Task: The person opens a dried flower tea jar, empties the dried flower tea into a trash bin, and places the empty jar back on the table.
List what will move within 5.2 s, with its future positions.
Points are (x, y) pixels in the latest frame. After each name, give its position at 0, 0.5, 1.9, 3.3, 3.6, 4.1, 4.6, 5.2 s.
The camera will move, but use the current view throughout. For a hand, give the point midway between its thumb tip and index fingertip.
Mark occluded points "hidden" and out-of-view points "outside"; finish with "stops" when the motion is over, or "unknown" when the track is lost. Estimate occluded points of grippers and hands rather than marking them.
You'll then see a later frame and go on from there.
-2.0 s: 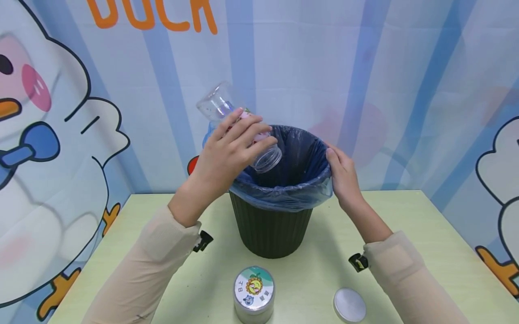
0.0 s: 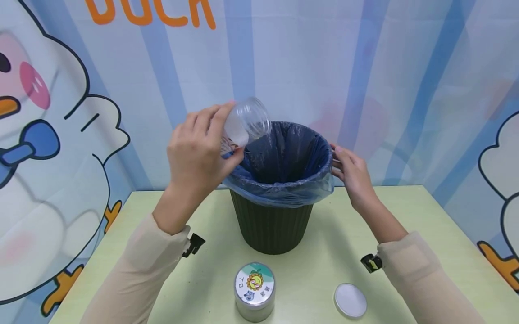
clear empty plastic jar with label: (232, 130) (227, 135) (253, 182) (312, 248) (321, 258) (323, 273) (320, 278) (318, 279)
left hand: (238, 127) (230, 132) (256, 179) (312, 240) (321, 251) (323, 262) (321, 266) (319, 267)
right hand: (326, 146) (332, 153) (338, 176) (341, 201) (339, 208) (334, 231) (330, 258) (331, 282)

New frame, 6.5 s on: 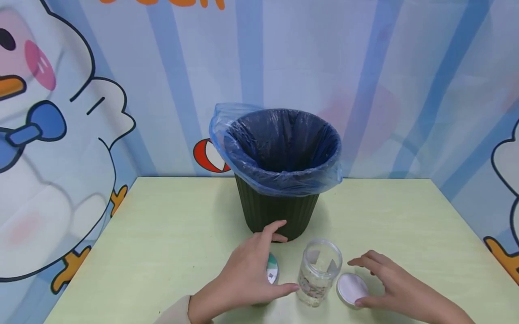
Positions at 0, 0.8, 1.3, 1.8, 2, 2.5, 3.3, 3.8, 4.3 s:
clear jar of dried flower tea: (268, 282) (268, 282) (268, 282) (268, 282) (248, 281) (245, 282) (243, 280) (242, 280) (229, 281)
round lid with sunflower sticker: (267, 269) (267, 269) (267, 269) (267, 269) (253, 268) (252, 269) (251, 271) (250, 273) (248, 275)
left hand: (289, 245) (260, 257) (249, 260) (253, 264) (255, 264) stops
right hand: (343, 274) (336, 310) (301, 321) (274, 306) (264, 296) (256, 278) (250, 264) (245, 266) (243, 264)

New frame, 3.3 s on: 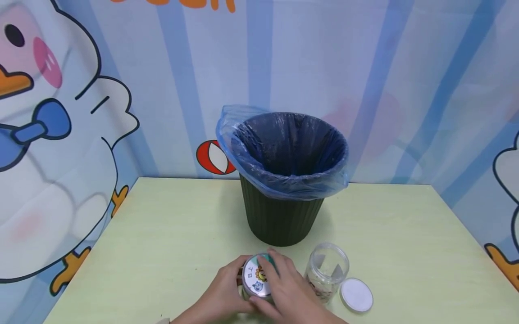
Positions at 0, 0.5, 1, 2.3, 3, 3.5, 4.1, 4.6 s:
clear jar of dried flower tea: (259, 284) (259, 284) (258, 286) (262, 272) hidden hidden hidden hidden
round lid with sunflower sticker: (262, 274) (263, 277) (267, 279) (294, 260) (299, 264) (296, 268) hidden hidden
left hand: (263, 271) (262, 271) (263, 271) (271, 247) (275, 251) (276, 258) (273, 268) (271, 260)
right hand: (254, 268) (250, 269) (249, 267) (278, 243) (280, 246) (276, 255) (270, 278) (271, 269)

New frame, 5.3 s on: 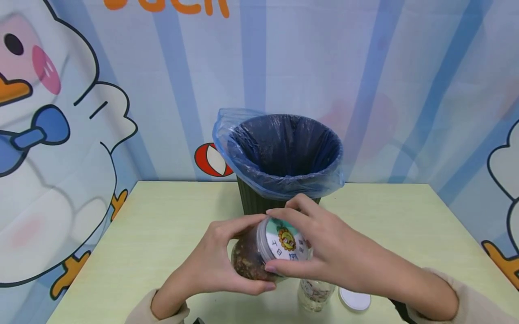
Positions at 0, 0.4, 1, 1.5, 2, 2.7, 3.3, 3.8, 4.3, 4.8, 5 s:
right hand: (265, 232) (264, 241) (267, 253) (264, 232) (266, 248) (262, 232) (269, 254) (270, 228) (272, 249) (268, 238) (271, 249)

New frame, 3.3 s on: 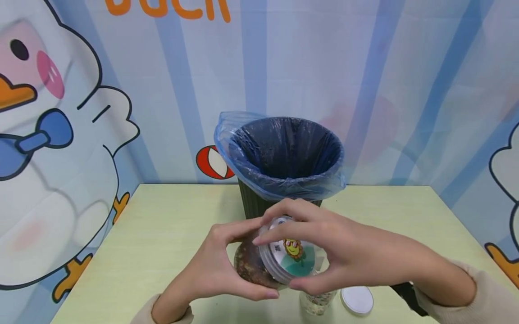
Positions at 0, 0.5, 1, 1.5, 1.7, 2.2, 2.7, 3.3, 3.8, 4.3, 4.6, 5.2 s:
right hand: (270, 257) (271, 230) (273, 251) (269, 240) (273, 251) (268, 234) (269, 243) (272, 256) (279, 269) (268, 243) (268, 247) (273, 260)

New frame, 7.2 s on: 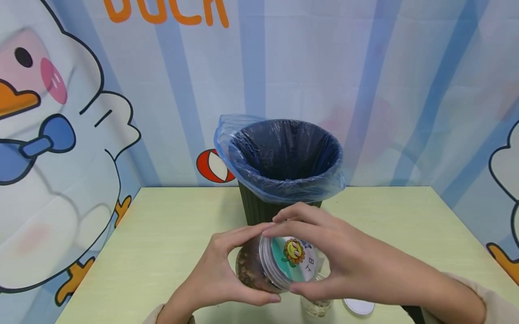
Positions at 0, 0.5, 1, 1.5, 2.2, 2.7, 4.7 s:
clear jar of dried flower tea: (262, 262) (263, 263) (262, 261) (261, 257) (266, 257) (265, 255) (250, 245)
round lid with sunflower sticker: (292, 257) (299, 255) (305, 259) (316, 276) (323, 316) outside hidden
left hand: (273, 248) (273, 249) (271, 248) (269, 247) (269, 249) (268, 247) (253, 238)
right hand: (273, 255) (277, 251) (284, 255) (296, 273) (306, 316) (309, 315) (321, 320)

